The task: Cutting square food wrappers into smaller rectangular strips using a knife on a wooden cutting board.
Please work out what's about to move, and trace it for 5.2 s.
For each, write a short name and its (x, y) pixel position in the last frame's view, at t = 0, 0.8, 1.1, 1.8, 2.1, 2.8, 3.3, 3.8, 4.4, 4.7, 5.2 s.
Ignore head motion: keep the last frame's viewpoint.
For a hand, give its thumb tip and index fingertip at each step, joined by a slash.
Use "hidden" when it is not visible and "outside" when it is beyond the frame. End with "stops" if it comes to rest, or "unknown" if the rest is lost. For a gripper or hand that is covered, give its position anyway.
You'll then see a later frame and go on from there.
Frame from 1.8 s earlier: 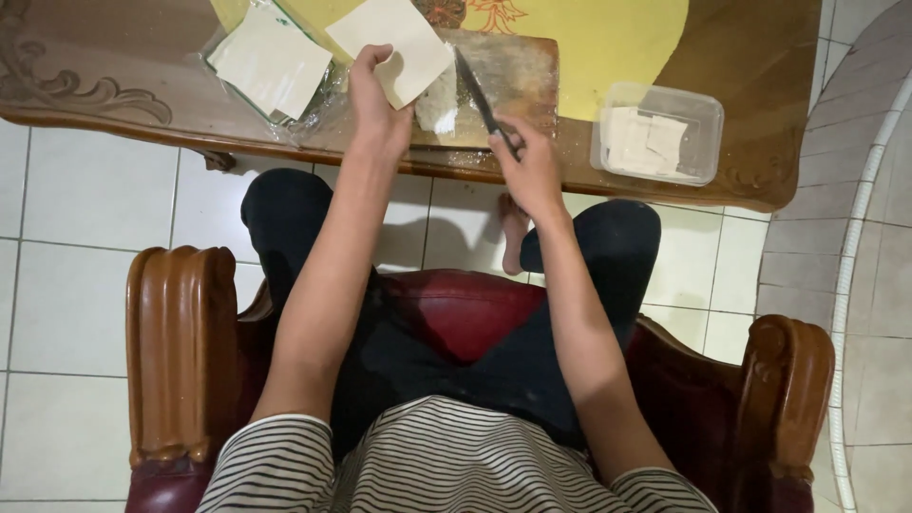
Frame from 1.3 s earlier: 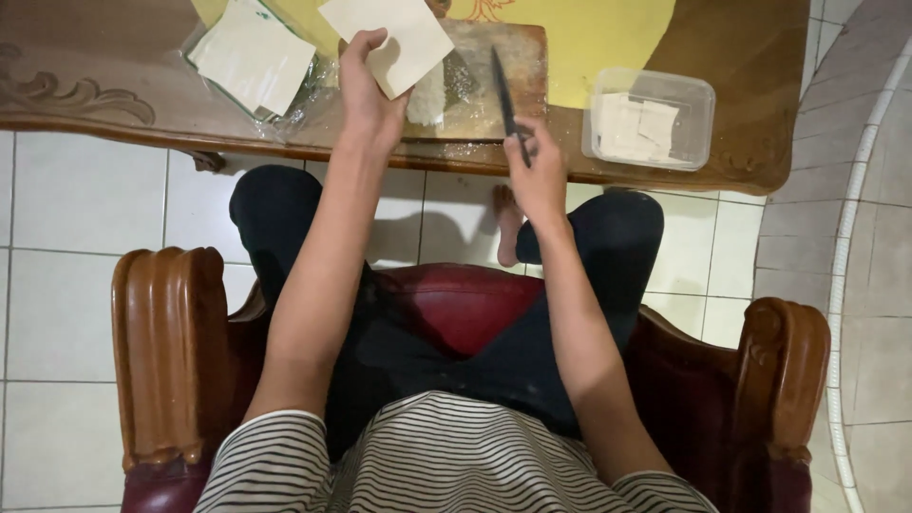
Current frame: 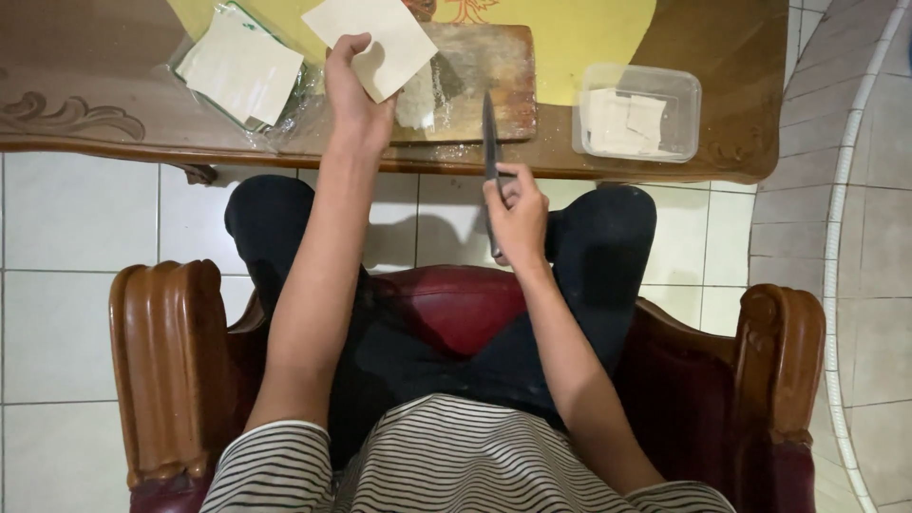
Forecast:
dark-handled kitchen knife: (492, 171) (446, 151) (446, 143) (459, 126) (461, 123) (476, 137) (450, 148) (461, 140) (457, 137) (453, 136) (462, 133)
left hand: (371, 40)/(364, 36) (374, 42)/(365, 38) (370, 43)/(365, 37) (364, 44)/(365, 40) (363, 45)/(360, 41) (349, 43)/(346, 44) stops
right hand: (490, 183)/(494, 169) (442, 169)/(449, 157) (443, 157)/(448, 143) (456, 142)/(460, 119) (461, 135)/(462, 115) (472, 155)/(476, 131) (449, 168)/(450, 141) (457, 160)/(462, 134) (452, 153)/(456, 127) (449, 152)/(452, 128) (459, 149)/(462, 124)

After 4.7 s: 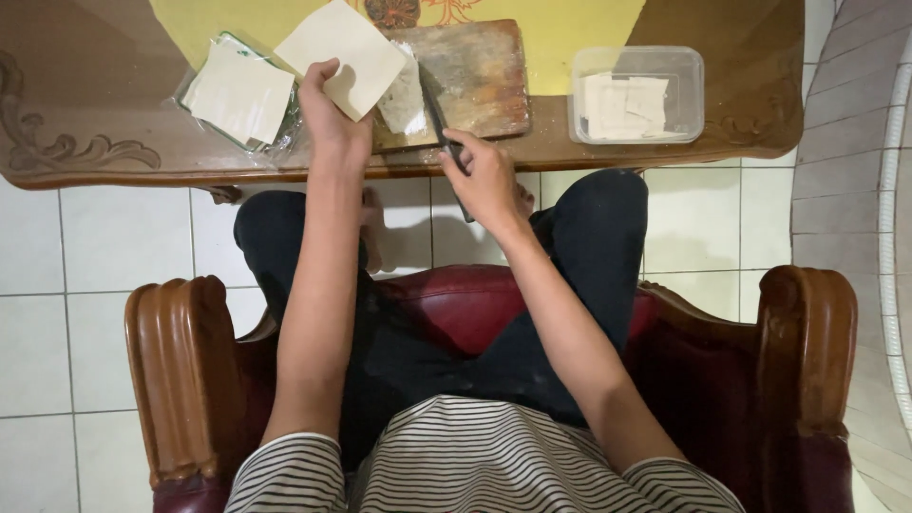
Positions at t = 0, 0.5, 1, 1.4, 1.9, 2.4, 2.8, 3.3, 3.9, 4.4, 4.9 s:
dark-handled kitchen knife: (443, 138) (452, 134) (443, 137) (451, 133) (446, 136) (448, 138) (530, 111) (529, 106) (530, 115) (526, 119) (507, 111)
cream dough wrapper: (342, 58) (343, 59) (342, 60) (342, 60) (343, 59) (379, 58) (467, 80) (487, 88) (490, 87) (483, 82) (483, 82)
left hand: (338, 63)/(336, 61) (337, 62)/(337, 59) (336, 62)/(336, 60) (336, 63)/(336, 60) (336, 62)/(339, 59) (375, 66)/(368, 61) (453, 87)/(454, 62) (472, 83)/(478, 51) (480, 94)/(475, 32) (480, 120)/(481, 80) (492, 114)/(482, 79)
right hand: (440, 154)/(442, 130) (450, 150)/(451, 125) (442, 158)/(441, 134) (446, 153)/(448, 127) (446, 156)/(447, 130) (447, 147)/(446, 126) (529, 119)/(535, 104) (527, 122)/(541, 96) (532, 126)/(540, 107) (524, 128)/(528, 110) (506, 132)/(515, 99)

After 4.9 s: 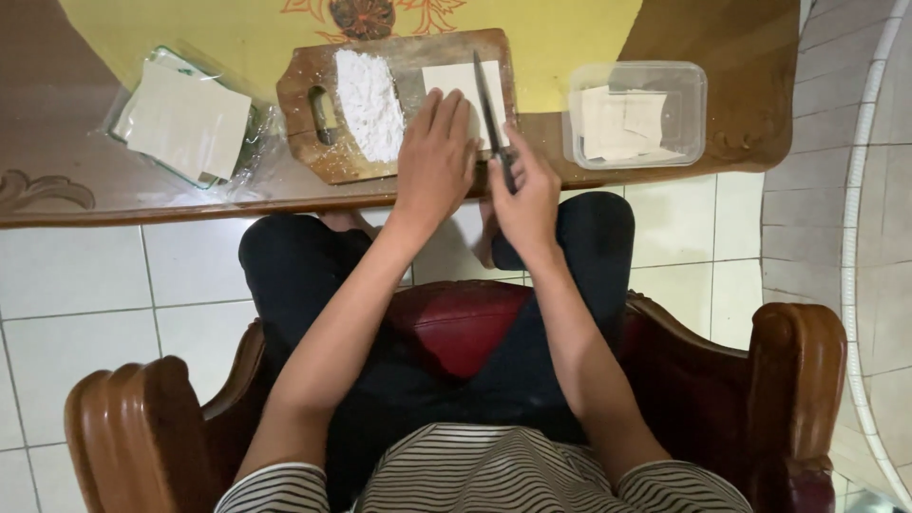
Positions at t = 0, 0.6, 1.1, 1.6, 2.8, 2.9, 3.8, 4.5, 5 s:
dark-handled kitchen knife: (494, 137) (474, 126) (474, 125) (475, 126) (474, 127) (473, 126) (473, 118) (476, 135) (476, 141)
left hand: (477, 138)/(466, 100) (469, 131)/(463, 106) (468, 124)/(464, 103) (466, 127)/(463, 102) (465, 123)/(463, 108) (466, 127)/(464, 104) (459, 136)/(466, 99) (456, 153)/(463, 116) (464, 153)/(468, 123)
right hand: (494, 160)/(503, 125) (477, 159)/(475, 126) (475, 160)/(473, 126) (476, 159)/(474, 125) (475, 155)/(474, 122) (473, 153)/(473, 120) (471, 143)/(471, 108) (475, 157)/(472, 123) (479, 164)/(475, 130)

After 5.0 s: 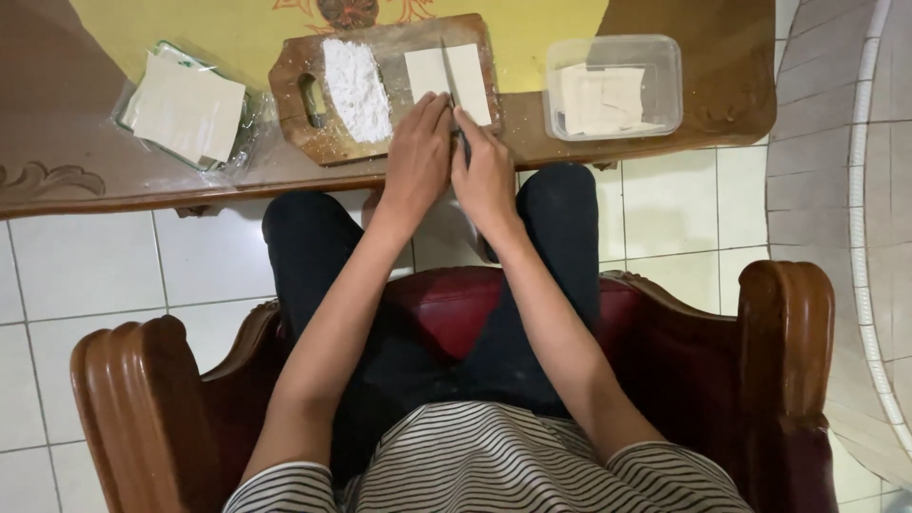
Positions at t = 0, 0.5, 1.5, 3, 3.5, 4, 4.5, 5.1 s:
dark-handled kitchen knife: (457, 118) (462, 141) (486, 191) (505, 169) (505, 167) (510, 176) (515, 183) (505, 179)
left hand: (448, 133)/(451, 103) (449, 150)/(449, 105) (440, 136)/(446, 103) (437, 136)/(434, 92) stops
right hand: (461, 141)/(457, 108) (461, 160)/(462, 128) (484, 215)/(490, 185) (508, 177)/(503, 152) (510, 178)/(503, 155) (514, 188)/(506, 163) (520, 196)/(517, 170) (510, 184)/(505, 158)

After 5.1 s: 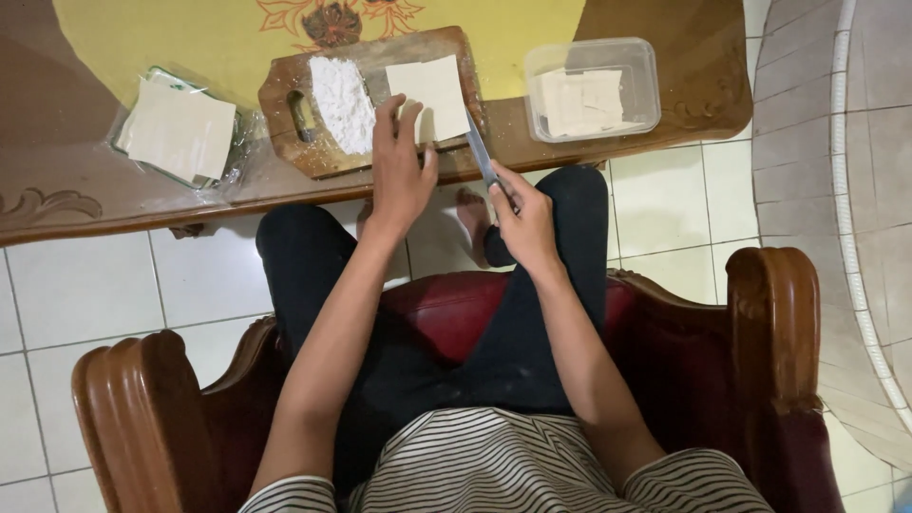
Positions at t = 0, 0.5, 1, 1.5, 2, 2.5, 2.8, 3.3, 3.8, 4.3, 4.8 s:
dark-handled kitchen knife: (493, 182) (468, 175) (505, 164) (467, 149) (497, 133) (474, 127) (481, 131) (473, 146) (491, 145) (500, 142) (481, 144)
cream dough wrapper: (429, 100) (409, 102) (409, 98) (442, 103) stops
left hand: (424, 143)/(420, 105) (410, 123)/(392, 86) (438, 123)/(413, 88) (442, 135)/(430, 86) (438, 137)/(427, 91) stops
right hand: (498, 187)/(492, 162) (471, 187)/(468, 159) (506, 176)/(508, 150) (478, 176)/(471, 145) (497, 144)/(489, 115) (482, 149)/(469, 117) (482, 148)/(470, 120) (485, 170)/(474, 139) (493, 163)/(479, 127) (503, 154)/(491, 121) (484, 164)/(471, 135)

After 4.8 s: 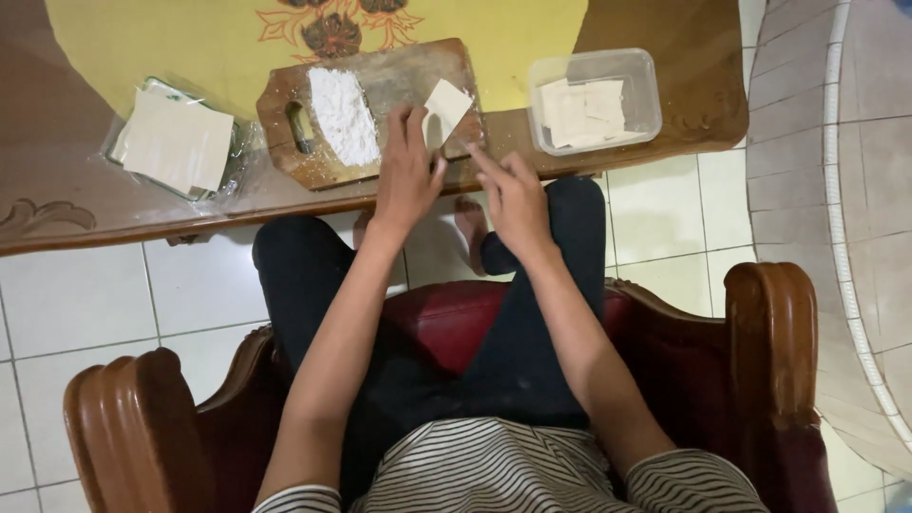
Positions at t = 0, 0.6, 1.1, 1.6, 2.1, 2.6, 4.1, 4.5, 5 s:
dark-handled kitchen knife: (480, 157) (499, 144) (495, 147) (497, 149) (495, 149) (467, 147) (470, 173) (477, 171) (504, 156)
left hand: (434, 151)/(428, 109) (434, 151)/(430, 110) (423, 156)/(446, 113) (434, 145)/(433, 113) (435, 152)/(433, 116) (433, 150)/(435, 120) (434, 148)/(422, 110) (436, 149)/(425, 109) (437, 156)/(424, 117)
right hand: (483, 176)/(470, 147) (501, 163)/(494, 136) (500, 165)/(499, 136) (501, 167)/(500, 140) (499, 163)/(494, 135) (478, 175)/(464, 149) (473, 188)/(464, 162) (479, 190)/(469, 167) (509, 178)/(506, 149)

